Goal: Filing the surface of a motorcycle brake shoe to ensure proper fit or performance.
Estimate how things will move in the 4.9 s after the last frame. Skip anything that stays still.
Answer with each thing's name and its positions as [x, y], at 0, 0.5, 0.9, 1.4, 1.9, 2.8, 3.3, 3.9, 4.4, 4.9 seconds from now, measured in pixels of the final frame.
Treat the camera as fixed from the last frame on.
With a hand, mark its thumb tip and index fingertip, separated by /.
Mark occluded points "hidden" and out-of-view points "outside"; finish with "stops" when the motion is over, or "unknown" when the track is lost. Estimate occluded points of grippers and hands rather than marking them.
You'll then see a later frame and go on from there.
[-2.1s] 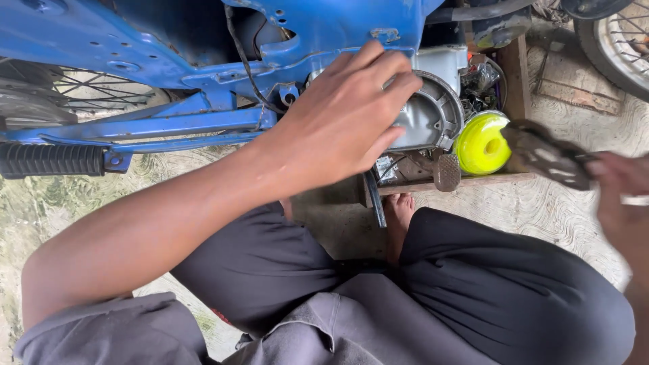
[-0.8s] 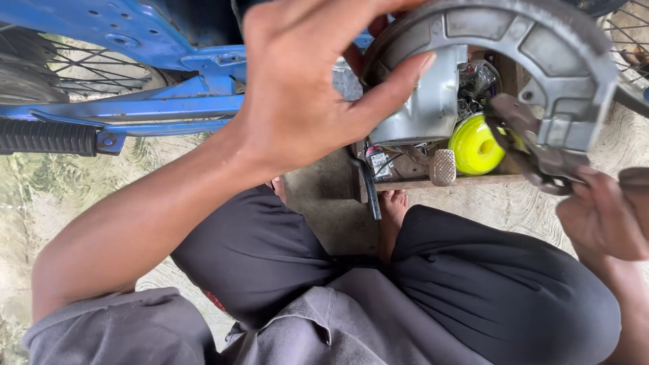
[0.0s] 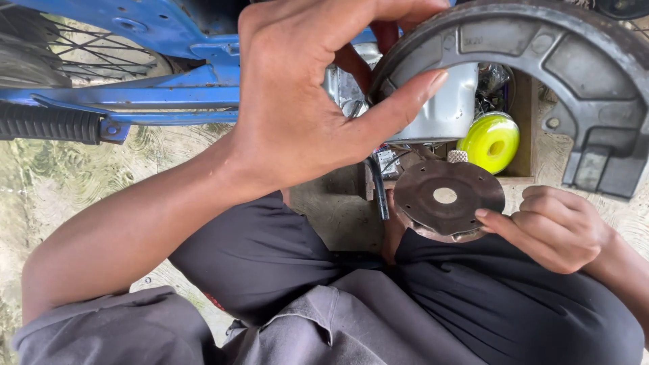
curved metal brake shoe: [542, 46] [569, 29] [565, 25] [575, 23] [559, 29] [532, 60] [515, 117] [482, 100] [530, 106] [472, 147]
round rusty metal plate: [447, 200] [430, 226] [400, 212] [389, 189] [388, 167] [399, 161] [362, 152] stops
left hand: [429, 76]/[437, 5] [440, 60]/[423, 25] [444, 64]/[422, 27] [451, 60]/[431, 26] [443, 67]/[422, 34] [440, 79]/[463, 11] [440, 109]/[482, 49] [461, 113]/[490, 58] [447, 161]/[481, 78] [422, 116]/[485, 206]
right hand: [491, 214]/[487, 206] [472, 212]/[462, 203] [426, 192]/[417, 189] [420, 181]/[413, 176] [422, 163]/[417, 156] [446, 159]/[441, 163] [629, 141]/[617, 113] outside/[640, 111] outside [533, 101]/[526, 103]

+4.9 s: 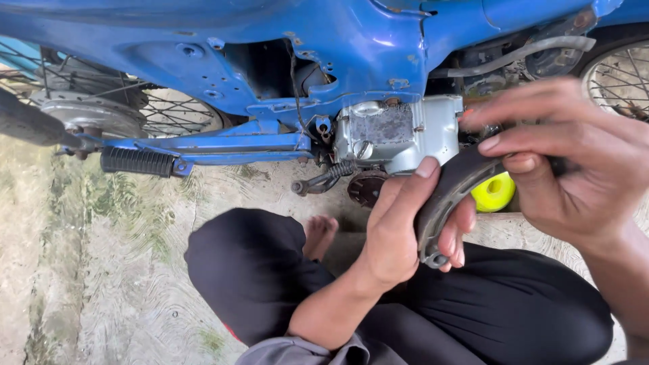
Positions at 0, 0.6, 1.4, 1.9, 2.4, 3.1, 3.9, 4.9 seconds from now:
curved metal brake shoe: [458, 180] [450, 142] [436, 145] [431, 153] [431, 159] [431, 164] stops
left hand: [424, 159]/[469, 220] [403, 140]/[435, 199] [393, 159]/[422, 206] [393, 172]/[411, 207] [398, 167]/[428, 204] [399, 170]/[427, 206] [397, 169]/[425, 205] [400, 172]/[423, 212]
right hand: [495, 152]/[492, 153] [460, 188]/[448, 168] [431, 195]/[432, 178] [425, 214]/[427, 198] [425, 218]/[431, 211] [422, 222]/[432, 213] [418, 222]/[432, 211] [421, 228]/[447, 228]

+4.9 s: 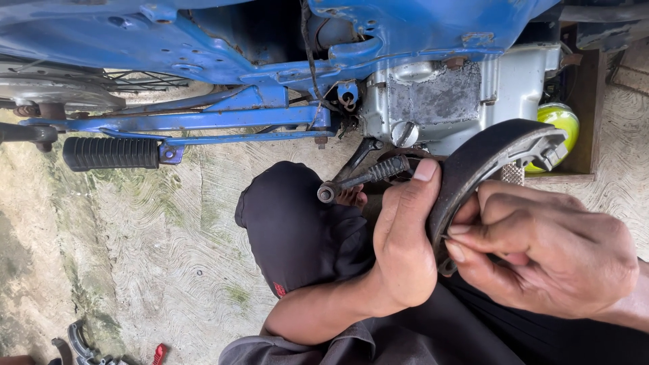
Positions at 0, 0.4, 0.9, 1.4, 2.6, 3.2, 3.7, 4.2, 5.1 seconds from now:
small thin metal pin: [445, 236] [444, 219] [440, 238] [444, 231] [451, 240] [454, 228] [458, 221] [457, 225] [451, 231]
left hand: [424, 169]/[454, 226] [420, 167]/[450, 223] [423, 169]/[452, 225] [426, 168]/[452, 225] [436, 170]/[472, 216] [438, 169]/[467, 215] [442, 176]/[468, 218] [441, 174]/[470, 218] [439, 170]/[466, 222]
right hand: [448, 243]/[485, 249] [448, 223]/[480, 231] [446, 245]/[487, 259] [449, 236]/[479, 239] [458, 260]/[480, 249] [455, 240]/[472, 233] [463, 231]/[483, 218] [458, 239]/[481, 228] [460, 242]/[478, 235]

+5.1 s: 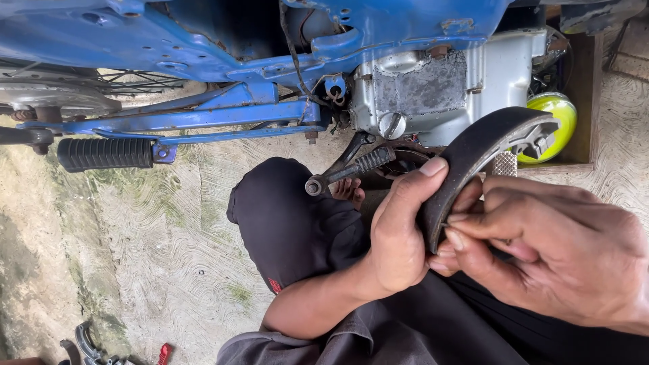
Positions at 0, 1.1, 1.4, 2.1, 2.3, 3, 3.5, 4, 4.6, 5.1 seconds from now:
curved metal brake shoe: [469, 151] [481, 158] [479, 156] [479, 157] [479, 157] [476, 159] [479, 162] [476, 160] [486, 143] [466, 177]
small thin metal pin: [445, 225] [454, 224] [453, 220] [453, 222] [451, 225] [452, 217] [452, 227] [455, 215] [460, 222] hidden
left hand: [432, 164]/[459, 215] [435, 185]/[456, 223] [429, 184]/[458, 211] [428, 183]/[452, 212] [426, 185]/[446, 207] [433, 184]/[457, 214] [434, 186]/[455, 220] [427, 189]/[451, 214] [430, 177]/[487, 230] [415, 186]/[432, 265]
right hand: [455, 236]/[472, 229] [450, 246]/[485, 232] [455, 236]/[487, 225] [455, 236]/[483, 227] [458, 236]/[484, 232] [463, 224]/[488, 219] [458, 240]/[484, 231] [465, 220]/[491, 215] [479, 221]/[478, 211] [446, 232]/[445, 231]

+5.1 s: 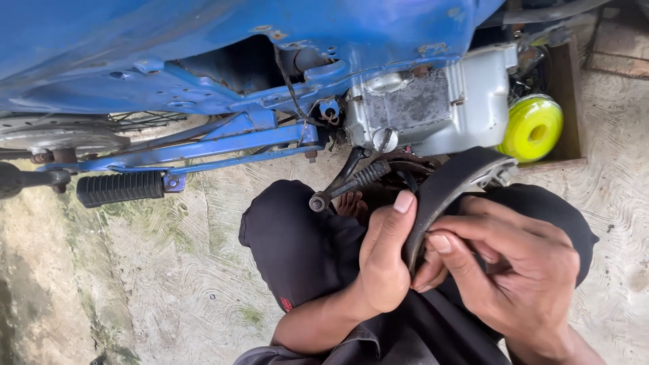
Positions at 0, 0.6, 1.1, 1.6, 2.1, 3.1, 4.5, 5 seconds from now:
left hand: [400, 196]/[421, 270] [406, 205]/[435, 262] [405, 202]/[424, 263] [403, 199]/[425, 257] [403, 199]/[429, 257] [403, 199]/[425, 256] [405, 200]/[423, 252] [406, 197]/[420, 246]
right hand: [432, 238]/[431, 237] [440, 241]/[443, 231] [435, 247]/[434, 234] [431, 240]/[432, 230] [432, 239]/[429, 231] [433, 236]/[432, 234] [429, 240]/[428, 234] [426, 242]/[423, 248]

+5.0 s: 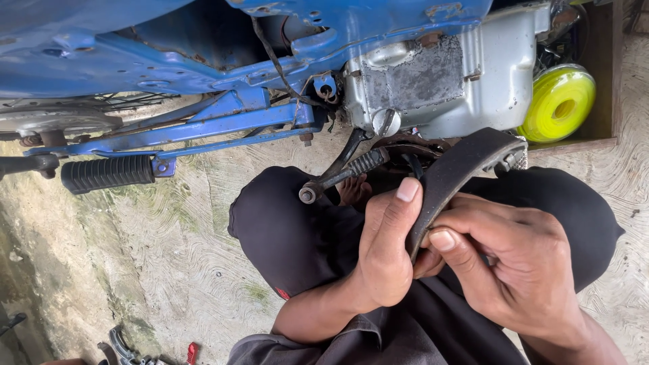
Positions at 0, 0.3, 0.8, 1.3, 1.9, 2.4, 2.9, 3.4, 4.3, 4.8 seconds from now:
left hand: [408, 187]/[422, 241] [408, 188]/[429, 241] [409, 183]/[431, 236] [410, 184]/[428, 241] [408, 177]/[435, 230] [406, 177]/[430, 231] [406, 175]/[432, 230] [407, 175]/[430, 230] [411, 173]/[432, 226] [413, 166]/[437, 217]
right hand: [429, 237]/[425, 242] [434, 241]/[425, 240] [431, 244]/[424, 241] [432, 232]/[422, 238] [428, 238]/[423, 241] [427, 247]/[425, 241] [425, 232]/[421, 232] [430, 239]/[421, 236] [431, 250]/[426, 240] [431, 233]/[425, 232]

